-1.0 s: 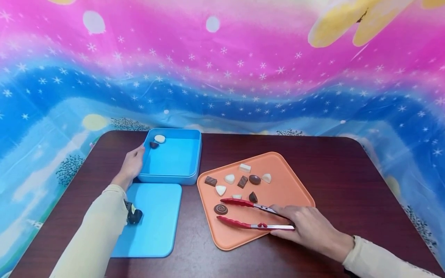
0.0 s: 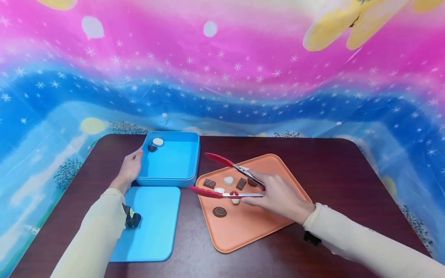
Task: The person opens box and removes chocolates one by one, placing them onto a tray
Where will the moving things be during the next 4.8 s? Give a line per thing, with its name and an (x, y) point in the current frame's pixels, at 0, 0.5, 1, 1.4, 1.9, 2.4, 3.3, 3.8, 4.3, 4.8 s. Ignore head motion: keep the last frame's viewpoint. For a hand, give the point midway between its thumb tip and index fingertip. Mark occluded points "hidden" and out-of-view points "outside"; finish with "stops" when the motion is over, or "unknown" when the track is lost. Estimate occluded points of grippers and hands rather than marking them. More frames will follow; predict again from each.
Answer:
red-tipped metal tongs: (231, 181) (211, 168) (201, 162) (191, 158) (187, 151) (183, 150) (178, 150) (179, 150) (181, 150) (184, 152)
right hand: (245, 191) (225, 180) (211, 168) (202, 161) (195, 155) (191, 161) (186, 156) (186, 155) (189, 154) (193, 157)

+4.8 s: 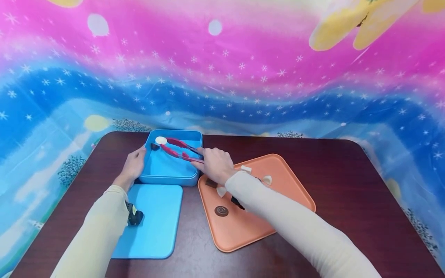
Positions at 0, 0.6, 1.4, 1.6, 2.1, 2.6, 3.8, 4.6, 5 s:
red-tipped metal tongs: (186, 151) (197, 154) (209, 161) (213, 163) (220, 170) (229, 173) (268, 181) (289, 186) (299, 197)
white oval chocolate: (161, 140) (169, 141) (178, 147) (182, 149) (186, 155) (195, 157) (233, 162) (255, 163) (262, 176)
right hand: (195, 156) (207, 159) (220, 166) (224, 170) (231, 176) (240, 179) (281, 189) (304, 196) (314, 206)

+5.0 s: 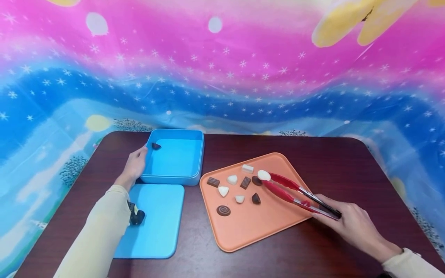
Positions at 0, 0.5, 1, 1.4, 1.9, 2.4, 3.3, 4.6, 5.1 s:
red-tipped metal tongs: (302, 197) (311, 206) (314, 210) (314, 205) (303, 195) (282, 184) (242, 173) (192, 156) (187, 153)
white oval chocolate: (264, 175) (269, 188) (271, 194) stops
right hand: (317, 206) (327, 213) (328, 216) (330, 213) (316, 202) (291, 192) (250, 180) (200, 159) (193, 157)

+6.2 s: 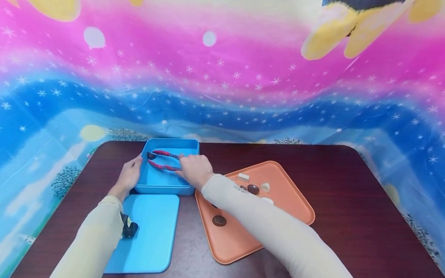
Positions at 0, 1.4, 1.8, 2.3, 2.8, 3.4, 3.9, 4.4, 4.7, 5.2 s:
red-tipped metal tongs: (172, 162) (191, 168) (200, 171) (209, 174) (220, 175) (236, 185) (249, 185) (262, 186) (268, 189) (279, 189)
dark chocolate wedge: (151, 156) (166, 158) (173, 160) (180, 163) (189, 162) (205, 170) (216, 166) (228, 166) (233, 168) (243, 168)
right hand: (179, 165) (201, 173) (210, 177) (221, 180) (232, 183) (249, 192) (263, 193) (276, 194) (282, 197) (292, 198)

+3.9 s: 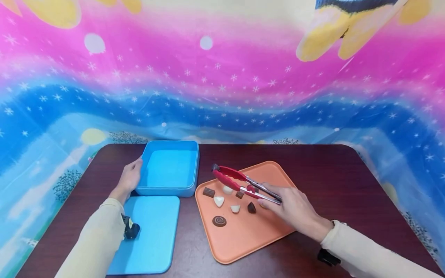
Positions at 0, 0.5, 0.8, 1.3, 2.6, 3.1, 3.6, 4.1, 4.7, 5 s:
red-tipped metal tongs: (248, 185) (260, 186) (266, 189) (277, 189) (292, 189) (296, 188) (299, 191) (301, 192) (303, 191) (303, 190)
dark chocolate wedge: (216, 167) (227, 167) (232, 169) (242, 168) (257, 169) (262, 169) (267, 172) stops
right hand: (262, 193) (274, 193) (280, 197) (291, 197) (305, 197) (309, 197) (313, 199) (315, 200) (317, 198) (317, 198)

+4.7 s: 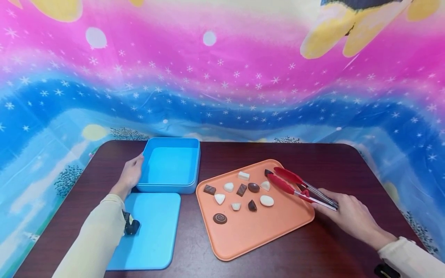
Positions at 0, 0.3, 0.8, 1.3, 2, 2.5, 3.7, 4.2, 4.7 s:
red-tipped metal tongs: (305, 190) (305, 188) (307, 186) (316, 185) (325, 188) (332, 187) (335, 193) stops
right hand: (319, 197) (319, 196) (322, 196) (328, 196) (338, 198) (342, 200) (344, 215) (344, 217) (344, 219)

